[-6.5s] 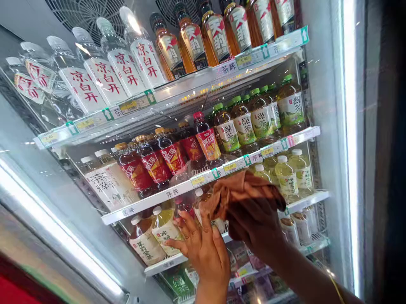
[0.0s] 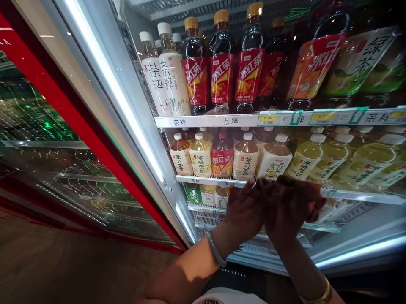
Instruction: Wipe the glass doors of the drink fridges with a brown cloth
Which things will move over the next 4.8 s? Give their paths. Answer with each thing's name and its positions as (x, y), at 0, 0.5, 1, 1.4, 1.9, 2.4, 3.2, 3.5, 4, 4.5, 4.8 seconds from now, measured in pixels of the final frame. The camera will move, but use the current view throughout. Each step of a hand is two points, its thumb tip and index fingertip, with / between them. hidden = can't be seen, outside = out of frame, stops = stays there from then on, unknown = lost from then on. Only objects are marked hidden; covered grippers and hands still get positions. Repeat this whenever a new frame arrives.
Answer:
brown cloth: hidden hidden hidden (212, 174) (186, 179) (189, 193) (200, 209) (212, 209) (213, 210) (237, 211) (256, 206)
left hand: (263, 206)/(270, 191) (229, 200)/(231, 183) (201, 199)/(199, 185) (181, 197)/(179, 182) (171, 200)/(164, 185) (164, 212)/(160, 196) (182, 212)/(184, 197) (189, 209)/(188, 196) (190, 212)/(188, 198) (212, 221)/(216, 206) (224, 216)/(229, 202)

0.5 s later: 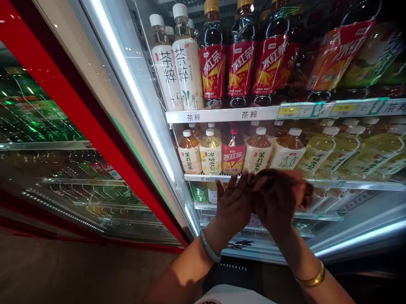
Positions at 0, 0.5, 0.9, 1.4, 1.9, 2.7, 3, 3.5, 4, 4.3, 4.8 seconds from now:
brown cloth: hidden hidden (231, 170) (202, 176) (203, 192) (212, 207) (225, 206) (227, 208) (253, 207) (272, 201) (278, 207)
left hand: (247, 196)/(252, 178) (217, 197)/(219, 182) (195, 196)/(194, 181) (183, 200)/(177, 184) (176, 212)/(172, 196) (193, 211)/(194, 196) (201, 208)/(202, 195) (202, 211)/(202, 197) (226, 219)/(231, 203) (239, 213)/(244, 198) (244, 213)/(246, 200)

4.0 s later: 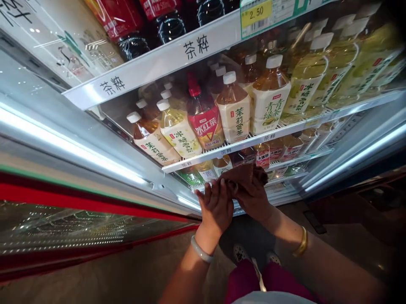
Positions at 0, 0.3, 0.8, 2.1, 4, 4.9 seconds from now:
brown cloth: (244, 177) (262, 164) (271, 169) (260, 164) (309, 147) (313, 155)
left hand: (221, 198)/(220, 183) (232, 189)/(232, 172) (237, 188)/(233, 176) (251, 185)/(243, 169) (281, 178)/(271, 165) (298, 166)/(297, 153)
right hand: (232, 187)/(226, 189) (251, 182)/(243, 181) (248, 182)/(243, 170) (252, 179)/(245, 167) (287, 168)/(294, 155) (296, 162)/(297, 152)

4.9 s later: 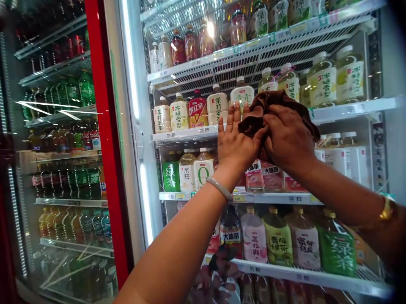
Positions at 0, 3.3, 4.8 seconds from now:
brown cloth: (278, 117) (310, 128) hidden
left hand: (264, 129)/(252, 107) (282, 136)/(263, 111) unknown
right hand: (266, 132)/(262, 118) (294, 136)/(299, 122) unknown

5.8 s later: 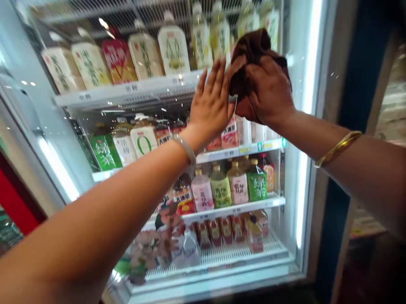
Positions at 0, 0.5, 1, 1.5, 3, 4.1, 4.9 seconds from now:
brown cloth: (255, 68) (268, 66) (296, 84) (312, 106) (213, 135) (165, 114) (108, 145)
left hand: (232, 95)/(231, 63) (237, 97)/(230, 62) (253, 111)/(250, 80) (244, 130)/(249, 104) (183, 145)/(180, 122) (142, 159)/(140, 140) (151, 168)/(124, 139)
right hand: (248, 84)/(250, 71) (264, 91)/(260, 73) (286, 100)/(287, 85) (294, 114)/(295, 104) (204, 150)/(204, 133) (162, 145)/(157, 126) unknown

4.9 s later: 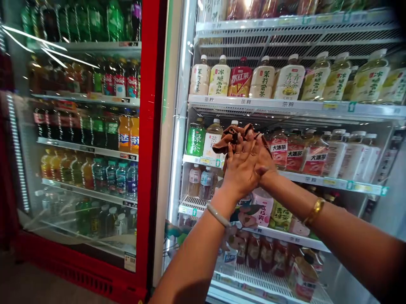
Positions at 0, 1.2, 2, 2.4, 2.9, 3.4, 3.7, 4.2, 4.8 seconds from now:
brown cloth: (239, 139) (234, 144) (221, 134) (229, 140) (235, 155) (235, 156) (221, 140) (208, 139) (218, 165)
left hand: (267, 168)/(260, 139) (241, 164)/(240, 157) (229, 151)/(230, 144) (234, 157)/(235, 143) (238, 168)/(240, 152) (241, 163)/(243, 148) (227, 149)/(226, 134) (214, 143)/(208, 130) (219, 165)/(221, 154)

